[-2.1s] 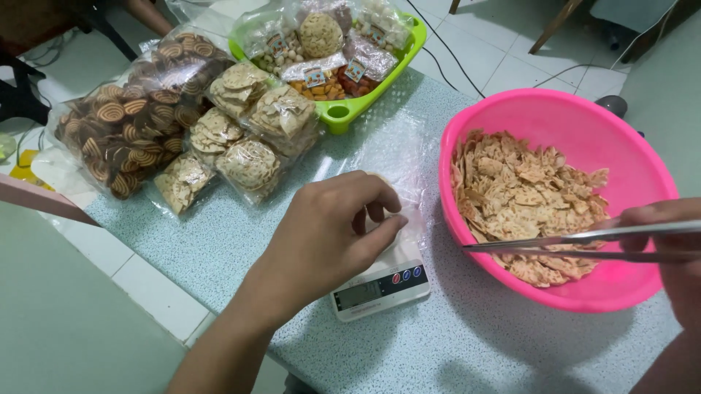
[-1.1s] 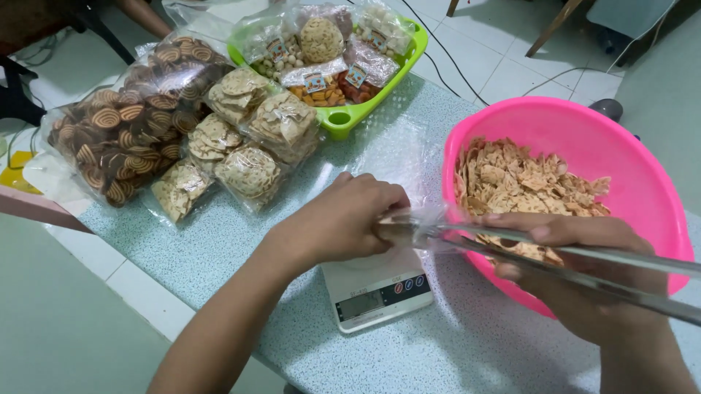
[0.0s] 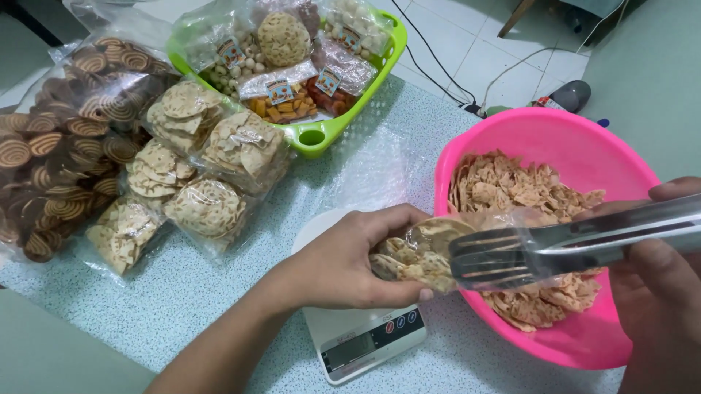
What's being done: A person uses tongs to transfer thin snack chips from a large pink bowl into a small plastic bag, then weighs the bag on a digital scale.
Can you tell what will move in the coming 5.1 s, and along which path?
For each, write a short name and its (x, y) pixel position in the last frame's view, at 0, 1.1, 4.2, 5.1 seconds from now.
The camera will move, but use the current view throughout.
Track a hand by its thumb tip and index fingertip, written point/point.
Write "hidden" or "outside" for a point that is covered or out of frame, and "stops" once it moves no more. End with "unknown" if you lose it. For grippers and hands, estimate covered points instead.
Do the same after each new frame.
metal tongs: (597, 241) (603, 253) (661, 169) outside
small plastic bag of chips: (438, 254) (442, 262) (368, 275) (344, 271)
left hand: (426, 295)/(438, 245) (436, 298)/(441, 250) (377, 371)/(363, 324) (341, 254)/(337, 290)
right hand: (638, 240)/(650, 194) (645, 256)/(662, 203) outside (650, 182)/(670, 181)

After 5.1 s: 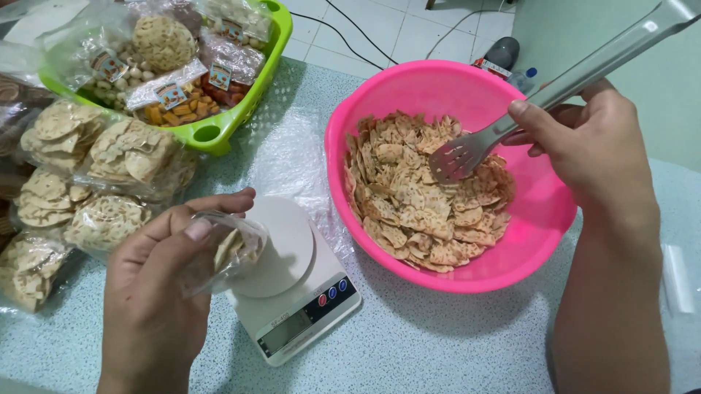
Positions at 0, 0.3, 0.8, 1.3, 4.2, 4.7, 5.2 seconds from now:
metal tongs: (564, 88) (571, 82) (589, 76) (429, 284) (532, 186) (523, 214) (523, 214)
small plastic bag of chips: (230, 250) (224, 247) (222, 248) (266, 255) (260, 249) (263, 263) (290, 280)
left hand: (203, 230)/(208, 265) (185, 232)/(190, 251) (177, 242)/(187, 252) (247, 243)/(253, 271) (253, 317)/(282, 284) (264, 292)/(259, 271) (245, 308)/(265, 288)
right hand: (510, 107)/(530, 103) (506, 106)/(523, 103) (550, 87)/(560, 80) (516, 301)/(541, 239) (620, 87)/(591, 70) unknown

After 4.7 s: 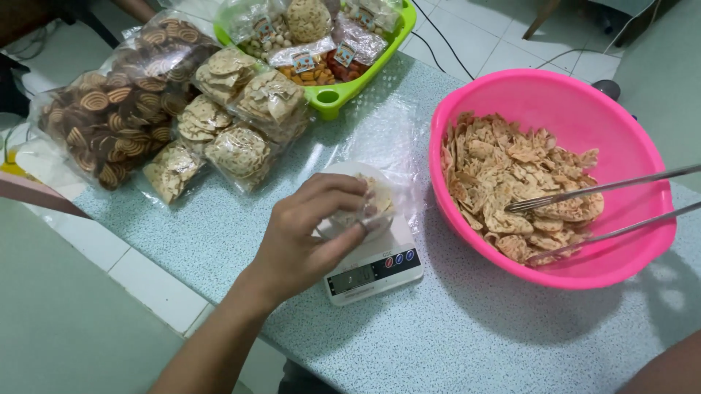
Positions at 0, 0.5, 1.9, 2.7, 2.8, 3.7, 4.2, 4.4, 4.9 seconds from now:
small plastic bag of chips: (367, 208) (402, 219) (448, 348) (399, 317) (394, 320) (432, 371) (411, 345) (421, 299) (410, 299)
left hand: (371, 227)/(370, 208) (382, 216)/(393, 210) (421, 386)/(420, 345) (360, 307)/(367, 309) (366, 305)/(359, 304) (419, 346)/(455, 340) (386, 310)/(380, 325) (404, 348)/(394, 280) (373, 295)/(367, 289)

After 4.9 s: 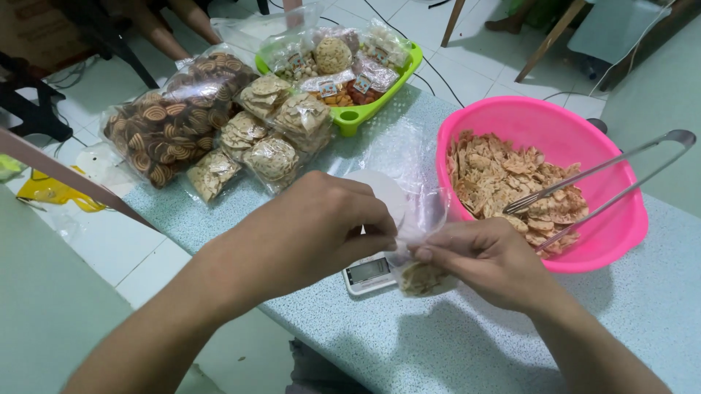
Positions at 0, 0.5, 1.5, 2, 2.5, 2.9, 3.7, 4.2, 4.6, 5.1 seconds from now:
small plastic bag of chips: (423, 263) (427, 271) (408, 243) (401, 237) (370, 216) (369, 224) (383, 235) (374, 230) (369, 233) (375, 240)
left hand: (395, 249)/(389, 248) (388, 229)/(387, 201) (387, 234)/(390, 224) (382, 216)/(386, 209) (347, 210)/(350, 210) (351, 223)/(350, 221) (378, 236)/(360, 226) (386, 242)/(367, 197) (375, 233)/(361, 204) (395, 241)/(376, 196)
right hand: (421, 259)/(405, 250) (434, 259)/(419, 248) (463, 237)/(462, 221) (469, 216)/(463, 199) (412, 211)/(403, 209) (405, 225)/(401, 228) (400, 211)/(403, 216) (446, 212)/(415, 206) (413, 236)/(407, 226) (408, 250)/(403, 240)

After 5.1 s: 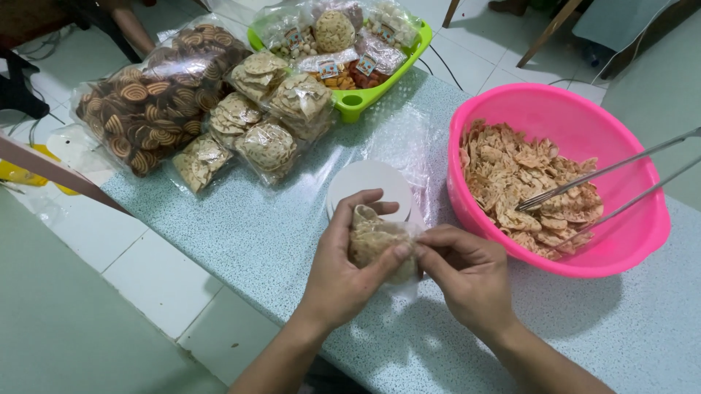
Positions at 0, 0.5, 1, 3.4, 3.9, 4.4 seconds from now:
small plastic bag of chips: (383, 246) (368, 228) (399, 239) (384, 197) (384, 197) (379, 192)
left hand: (406, 248)/(385, 195) (366, 227)/(354, 190) (382, 244)/(361, 209) (382, 157)/(379, 141) (393, 173)/(380, 158) (390, 213)/(378, 166)
right hand: (417, 256)/(412, 244) (436, 246)/(433, 213) (417, 253)/(417, 239) unknown

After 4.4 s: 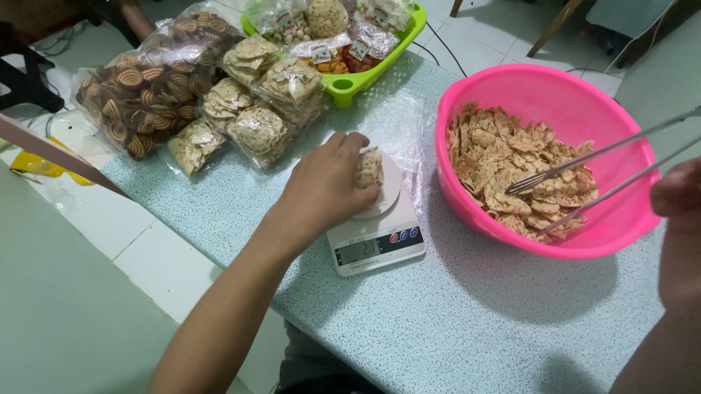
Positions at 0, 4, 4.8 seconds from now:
metal tongs: (611, 172) hidden (677, 106)
small plastic bag of chips: (366, 170) (246, 131) (246, 131)
empty clear plastic bag: hidden outside (541, 4)
left hand: (377, 191)/(366, 145) outside (516, 73)/(494, 86)

